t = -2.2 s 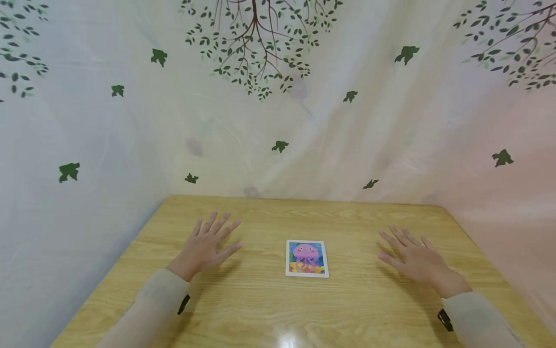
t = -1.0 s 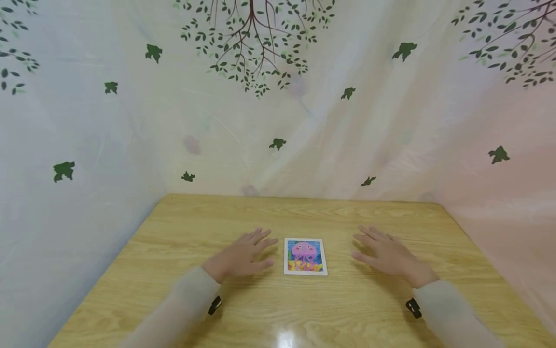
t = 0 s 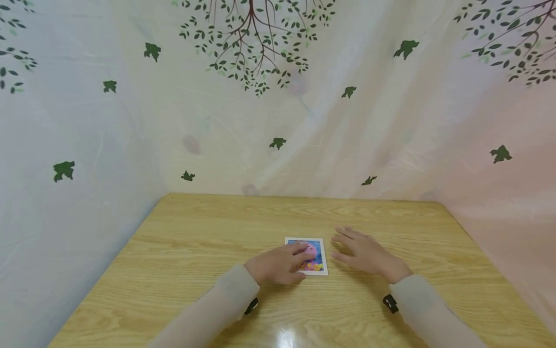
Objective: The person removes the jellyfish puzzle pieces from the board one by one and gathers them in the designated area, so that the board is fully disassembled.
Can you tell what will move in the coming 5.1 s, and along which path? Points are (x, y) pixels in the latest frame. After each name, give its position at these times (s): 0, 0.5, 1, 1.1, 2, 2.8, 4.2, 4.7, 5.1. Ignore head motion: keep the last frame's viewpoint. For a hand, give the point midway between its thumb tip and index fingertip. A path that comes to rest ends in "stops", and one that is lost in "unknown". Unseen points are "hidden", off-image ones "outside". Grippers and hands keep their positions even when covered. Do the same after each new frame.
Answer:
blue and pink corner puzzle piece: (316, 246) (316, 246) (316, 246) (316, 246) (317, 245) (318, 245) (322, 241) (347, 243) (374, 245)
right hand: (333, 246) (323, 246) (318, 247) (318, 247) (318, 248) (319, 246) (322, 241) (347, 242) (373, 243)

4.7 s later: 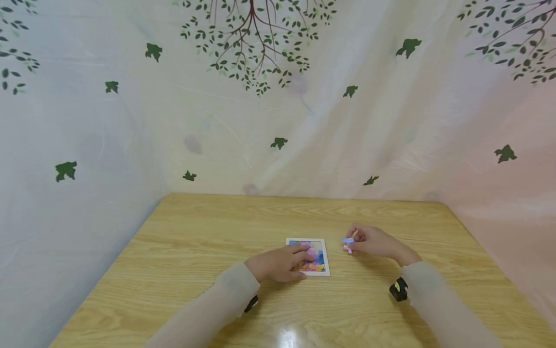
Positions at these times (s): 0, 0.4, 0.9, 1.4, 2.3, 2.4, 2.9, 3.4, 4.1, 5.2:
blue and pink corner puzzle piece: (348, 244) (376, 246) (394, 247) stops
right hand: (348, 243) (375, 244) (394, 247) (396, 248) (367, 241) (359, 241) (319, 244) (311, 246) (311, 247) (308, 243)

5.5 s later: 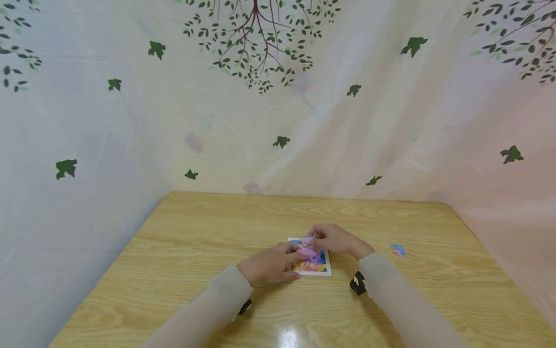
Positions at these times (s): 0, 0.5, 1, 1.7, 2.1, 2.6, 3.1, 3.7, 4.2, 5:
pink jellyfish face puzzle piece: (308, 242) (327, 242) (368, 243) (379, 246) stops
right hand: (310, 242) (328, 240) (366, 238) (377, 246) (379, 245) (370, 241) (347, 240) (311, 242) (304, 243) (299, 242)

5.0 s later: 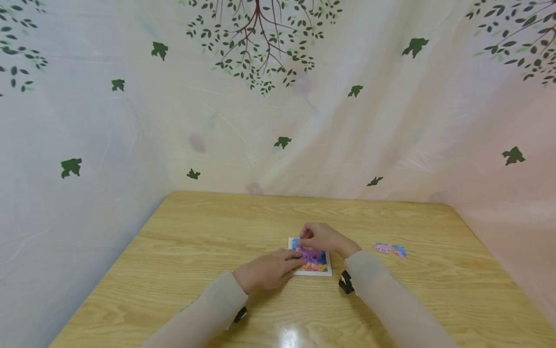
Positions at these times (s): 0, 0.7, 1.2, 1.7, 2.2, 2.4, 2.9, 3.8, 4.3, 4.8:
blue, green and pink corner puzzle piece: (297, 245) (305, 242) (327, 242) (359, 243) (364, 245) (365, 245) (365, 245) hidden hidden (366, 245)
left hand: (300, 266) (301, 266) (301, 265) (301, 266) (301, 266) (301, 265) (303, 266) (306, 267) (310, 272) (311, 272)
right hand: (300, 242) (304, 238) (328, 237) (358, 239) (363, 241) (363, 242) (363, 240) (335, 248) (324, 256) (324, 256)

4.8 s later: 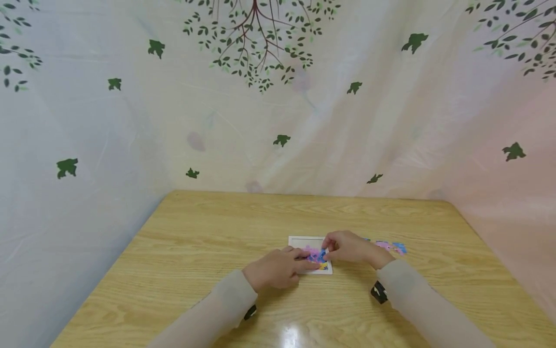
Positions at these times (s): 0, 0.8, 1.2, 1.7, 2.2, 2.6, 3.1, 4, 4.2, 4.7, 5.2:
pink and dark blue edge puzzle piece: (321, 254) (321, 255) (321, 253) (326, 249) (345, 252) (375, 253) (405, 258) (403, 263) stops
right hand: (324, 254) (324, 253) (322, 253) (328, 250) (345, 248) (375, 251) (405, 257) (401, 259) (402, 259) (390, 251) (343, 247)

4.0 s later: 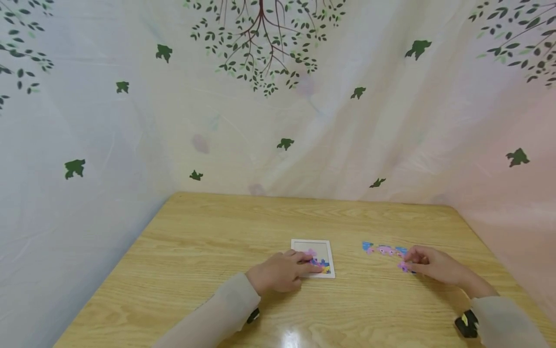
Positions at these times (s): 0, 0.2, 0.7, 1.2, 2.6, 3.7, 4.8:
pink and purple tentacle puzzle piece: (313, 256) (313, 256) (313, 256) (313, 256) (310, 255) (374, 254) (391, 264)
right hand: (405, 264) (405, 263) (393, 255) (346, 251) (310, 251) (371, 248) (387, 260)

